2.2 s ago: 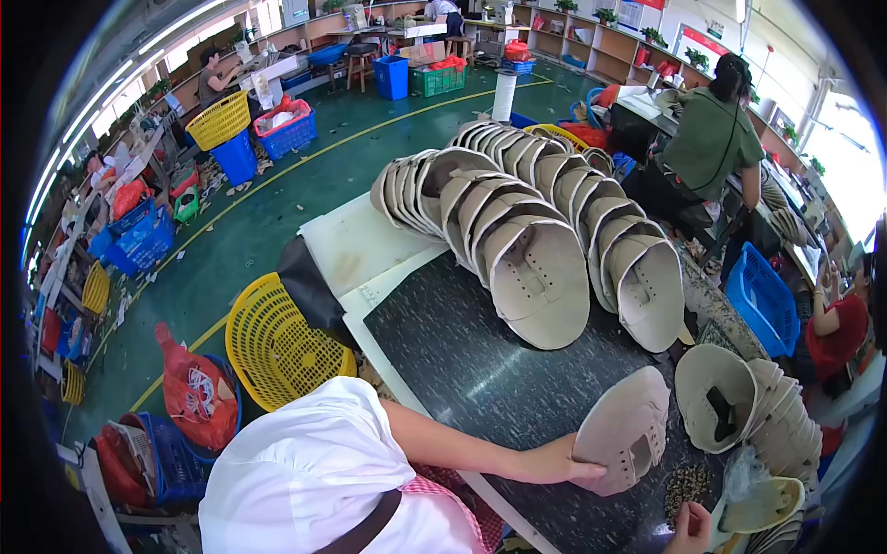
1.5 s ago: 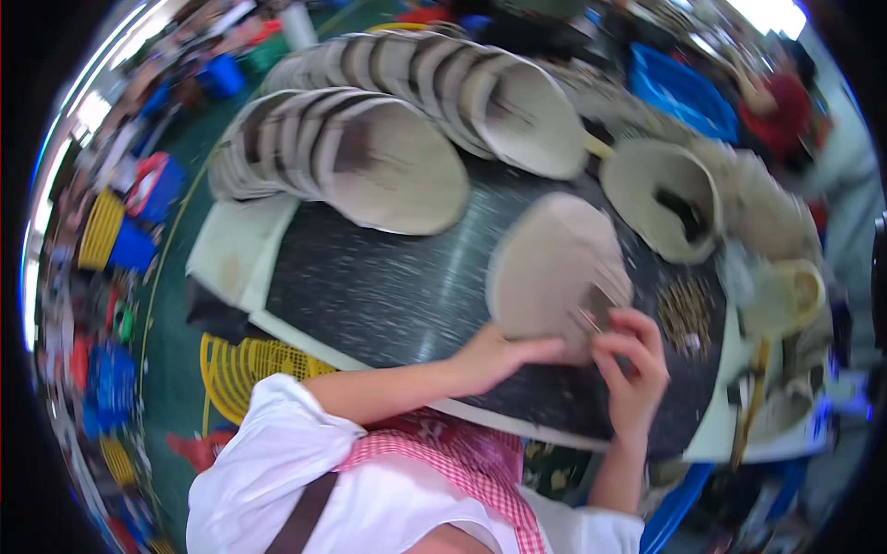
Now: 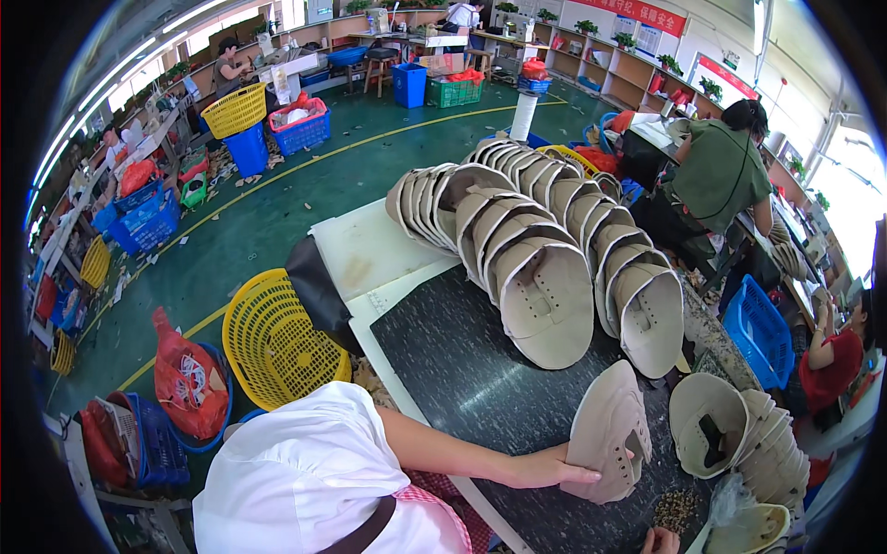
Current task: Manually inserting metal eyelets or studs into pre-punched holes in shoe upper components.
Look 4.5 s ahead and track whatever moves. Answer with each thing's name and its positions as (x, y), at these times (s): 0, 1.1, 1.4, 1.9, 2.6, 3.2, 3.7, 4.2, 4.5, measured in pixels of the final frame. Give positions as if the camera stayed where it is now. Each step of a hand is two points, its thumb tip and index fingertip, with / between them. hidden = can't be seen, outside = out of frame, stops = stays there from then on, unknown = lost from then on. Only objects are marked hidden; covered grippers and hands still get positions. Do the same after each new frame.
beige shoe upper: (610, 432) (589, 441) (596, 451) (665, 326) (666, 334) stops
beige shoe upper: (708, 424) (708, 424) (708, 424) (708, 424) (643, 435) (586, 457) (586, 478) stops
left hand: (596, 480)/(624, 455) (586, 488)/(611, 463) (584, 510)/(623, 488) (665, 398)/(695, 364) (629, 377)/(629, 386) (593, 445)/(607, 442) (585, 488)/(605, 466) (601, 487)/(629, 472) (598, 468)/(613, 464)
right hand: (654, 535)/(659, 534) (606, 512)/(617, 503) (607, 515)/(616, 522) (662, 546)/(666, 546) outside (594, 519)/(611, 510) (610, 500)/(618, 497) (662, 539)/(677, 532) (657, 543)/(667, 541)

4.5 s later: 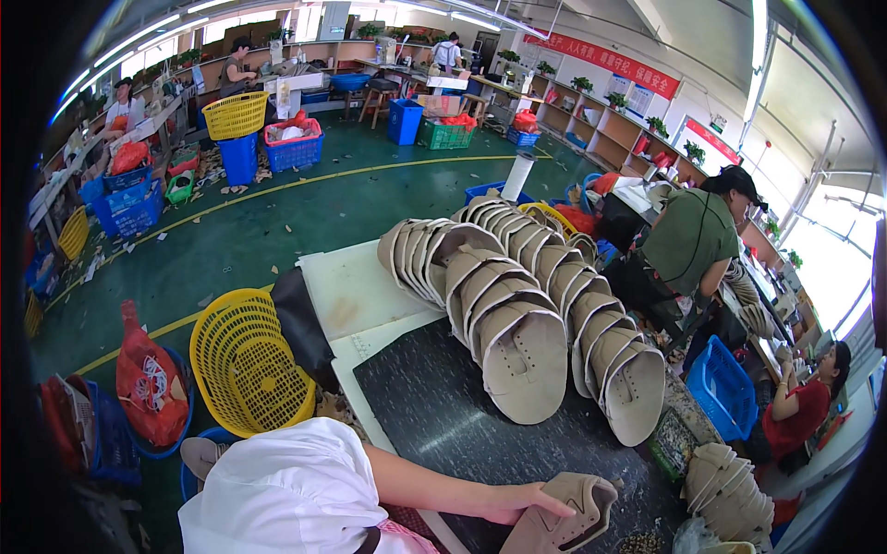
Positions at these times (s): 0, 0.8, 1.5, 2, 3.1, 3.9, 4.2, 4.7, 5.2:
beige shoe upper: (564, 517) (553, 535) (556, 521) (556, 521) (570, 528) (566, 527) (561, 536) (554, 521) (549, 528)
left hand: (571, 512)/(583, 509) (558, 529)/(571, 519) (563, 527)/(580, 498) (561, 516)/(578, 498) (571, 538)/(588, 527) (566, 530)/(583, 515) (555, 542)/(576, 527) (553, 523)/(565, 503) (555, 534)/(567, 513)
right hand: outside (576, 546)/(582, 543) outside outside (583, 552)/(583, 551) outside outside outside outside/(578, 553)

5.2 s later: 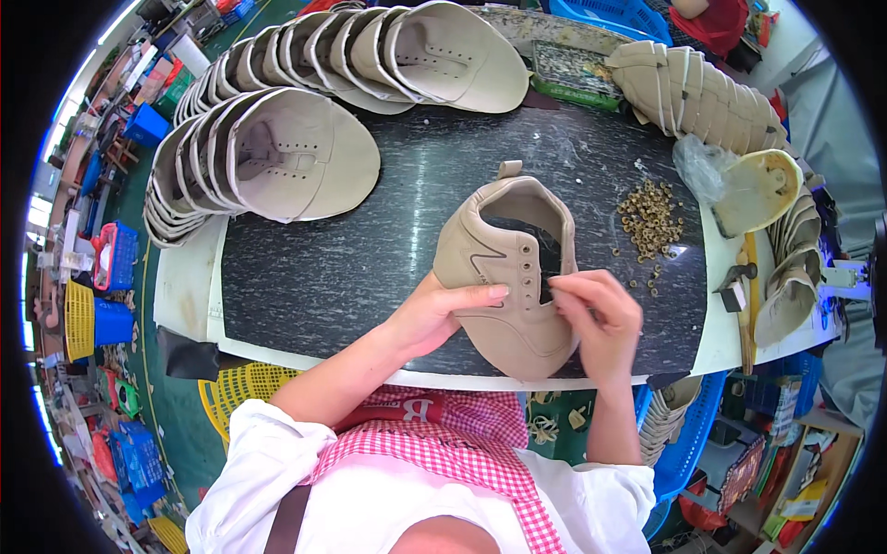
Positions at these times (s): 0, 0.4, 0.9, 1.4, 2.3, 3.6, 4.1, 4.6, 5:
beige shoe upper: (509, 276) (505, 273) (515, 266) (526, 265) (527, 263) (502, 216) (434, 192) (490, 222) (481, 230)
left hand: (503, 290)/(509, 245) (501, 294)/(504, 247) (500, 286)/(508, 256) (525, 293)/(529, 264) (529, 310)/(526, 283) (482, 279)/(484, 249) (433, 259)/(436, 237) (466, 290)/(473, 254) (469, 283)/(471, 252)
right hand: (570, 296)/(567, 282) (525, 306)/(532, 294) (617, 279)/(619, 261) (547, 302)/(556, 291) (553, 295)/(566, 278) (607, 288)/(612, 279) (589, 299)/(599, 277) (585, 313)/(598, 310) (504, 286)/(506, 271)

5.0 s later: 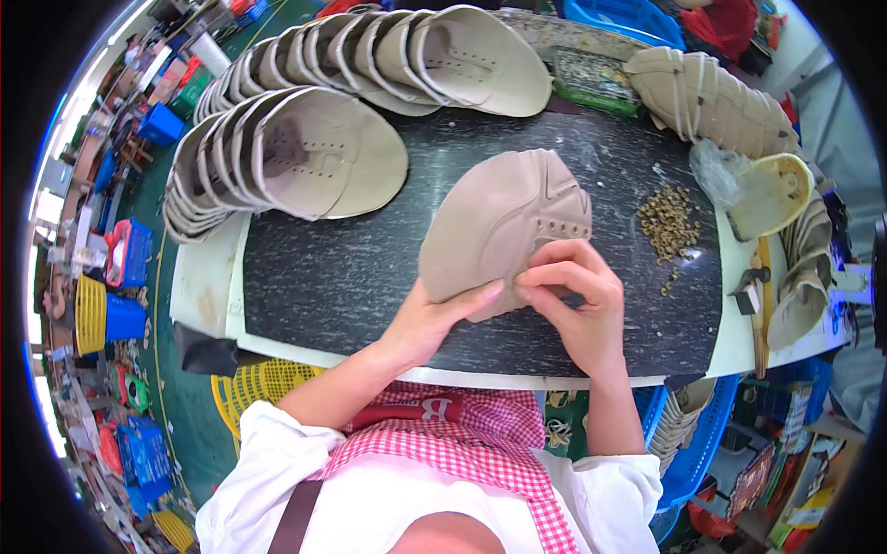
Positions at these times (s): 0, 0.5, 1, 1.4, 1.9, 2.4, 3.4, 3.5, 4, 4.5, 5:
beige shoe upper: (504, 231) (527, 233) (532, 234) (569, 255) (532, 229) (570, 251) (547, 231) (548, 240) (535, 226) (567, 247) (471, 62)
left hand: (493, 283)/(494, 253) (507, 302)/(499, 266) (519, 296)/(512, 259) (528, 324)/(532, 295) (528, 292)/(521, 255) (539, 325)/(553, 289) (541, 312)/(543, 275) (538, 325)/(549, 283) (550, 292)/(556, 237) (562, 329)/(598, 289) (463, 104)/(475, 71)
right hand: (527, 286)/(530, 272) (647, 308)/(660, 295) (551, 301)/(554, 287) (546, 320)/(563, 317) (599, 329)/(609, 317) (563, 309)/(582, 321) (584, 301)/(588, 292) (577, 311)/(584, 298) (661, 296)/(666, 285) (594, 311)/(609, 294) (618, 355)/(618, 340)

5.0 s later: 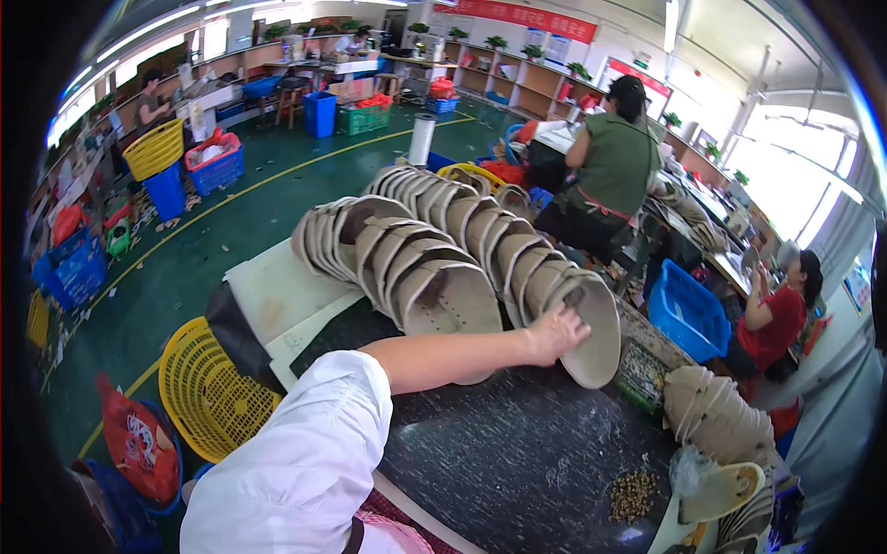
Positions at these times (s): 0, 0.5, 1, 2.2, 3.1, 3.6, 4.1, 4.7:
short stack of beige shoe uppers: (406, 273) (430, 279) (408, 276) (658, 387) (556, 275) (550, 260) hidden hidden
long stack of beige shoe uppers: (482, 233) (482, 233) (482, 233) (482, 233) (436, 215) (455, 210) stops
small bundle of beige shoe uppers: hidden hidden hidden hidden hidden (251, 528) (254, 526) (280, 533)
left hand: (556, 349)/(580, 332) (350, 270)/(326, 222) (336, 249)/(320, 237) (598, 377)/(582, 328) (373, 233)/(357, 205) (167, 465)/(169, 462) (270, 544)/(272, 545) (284, 546)/(264, 526)
right hand: outside (502, 384)/(524, 339) (343, 300)/(380, 243) (622, 412)/(643, 372) (527, 321)/(558, 288) (504, 320)/(540, 293) (430, 322)/(449, 294) (485, 367)/(504, 343)

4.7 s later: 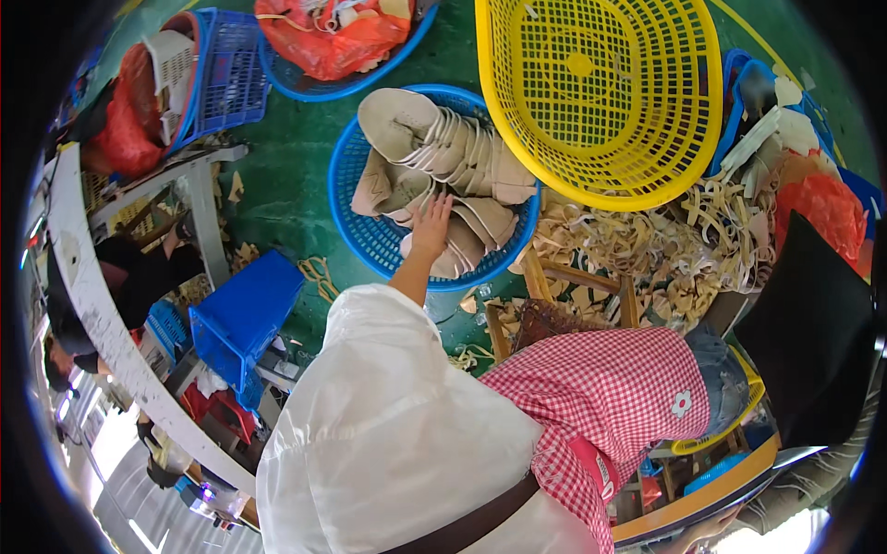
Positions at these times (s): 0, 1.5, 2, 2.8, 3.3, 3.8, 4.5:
small bundle of beige shoe uppers: (462, 235) (736, 513) stops
beige shoe upper: hidden hidden (764, 548) outside outside outside outside
left hand: (442, 234)/(444, 197) (722, 532)/(738, 538) unknown
right hand: (736, 483)/(748, 488) (688, 531)/(690, 530) (604, 541)/(608, 543) outside outside (600, 549)/(602, 551) outside

